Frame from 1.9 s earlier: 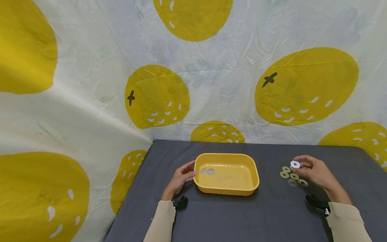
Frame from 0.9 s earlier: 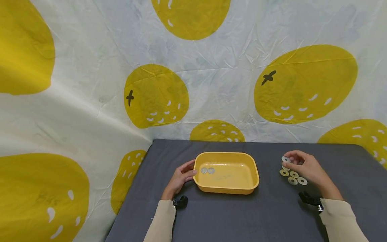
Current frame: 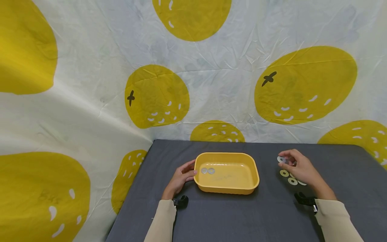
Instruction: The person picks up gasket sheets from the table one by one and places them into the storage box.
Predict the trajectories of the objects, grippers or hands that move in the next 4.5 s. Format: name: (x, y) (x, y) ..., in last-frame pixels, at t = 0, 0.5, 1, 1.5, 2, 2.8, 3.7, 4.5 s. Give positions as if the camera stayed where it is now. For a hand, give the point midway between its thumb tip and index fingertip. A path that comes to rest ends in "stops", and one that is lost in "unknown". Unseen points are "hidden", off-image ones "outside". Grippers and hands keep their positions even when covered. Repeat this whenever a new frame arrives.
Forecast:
round metal gasket washer: (282, 159) (277, 160) (267, 163) (257, 159) (247, 154) (232, 153) (221, 156) (217, 160)
right hand: (284, 160) (279, 162) (270, 165) (260, 161) (250, 155) (235, 155) (224, 158) (220, 163)

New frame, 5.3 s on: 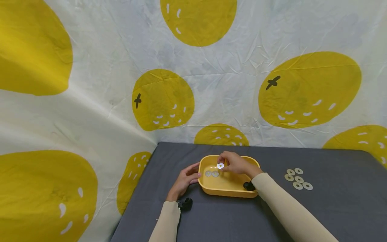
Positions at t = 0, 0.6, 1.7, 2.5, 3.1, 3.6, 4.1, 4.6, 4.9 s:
round metal gasket washer: (221, 165) (222, 168) (222, 173) stops
right hand: (223, 168) (224, 171) (225, 171) (236, 158) (271, 163) (298, 171) (311, 180) (312, 185) (312, 186)

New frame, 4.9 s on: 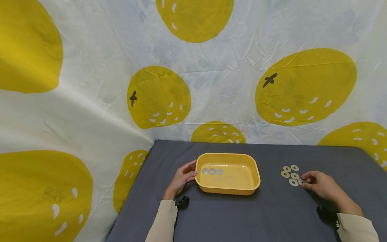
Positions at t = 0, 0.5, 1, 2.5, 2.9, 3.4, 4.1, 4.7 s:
round metal gasket washer: (303, 182) (304, 181) (304, 182) (296, 170) (295, 170) (293, 171) (292, 169) (290, 166)
right hand: (307, 183) (308, 182) (306, 182) (298, 172) (296, 172) (295, 173) (293, 170) (290, 169)

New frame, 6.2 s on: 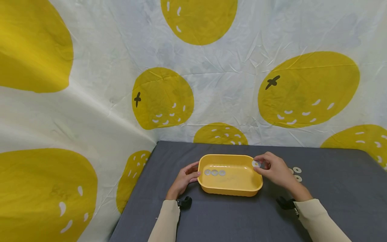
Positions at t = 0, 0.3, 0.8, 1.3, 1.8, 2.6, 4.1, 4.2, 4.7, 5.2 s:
round metal gasket washer: (256, 164) (250, 163) (238, 164) (232, 165) (229, 165) (229, 169) (232, 173) stops
right hand: (258, 166) (251, 165) (240, 166) (234, 166) (231, 167) (231, 170) (249, 156) (259, 156) (291, 161) (306, 167)

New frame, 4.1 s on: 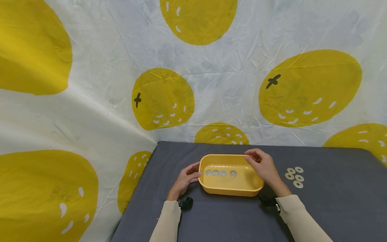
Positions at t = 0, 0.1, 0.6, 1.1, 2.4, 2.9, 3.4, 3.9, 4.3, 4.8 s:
round metal gasket washer: (299, 169) (299, 169) (299, 169) (299, 169) hidden (302, 171) (302, 165) (296, 161) (290, 159) (282, 158)
right hand: (250, 156) (261, 156) (293, 161) (308, 167) unknown

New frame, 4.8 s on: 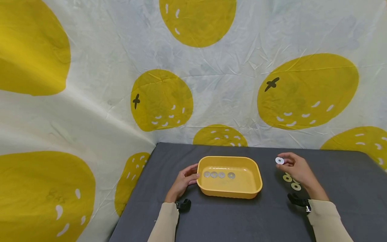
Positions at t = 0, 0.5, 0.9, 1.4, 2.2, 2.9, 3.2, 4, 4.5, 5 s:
round metal gasket washer: (279, 161) (274, 160) (274, 159) (275, 158) (262, 160) (250, 162) (241, 163) (223, 167) (216, 169) (209, 170)
right hand: (282, 162) (276, 161) (276, 159) (276, 158) (265, 162) (252, 164) (243, 165) (225, 170) (218, 171) (212, 172)

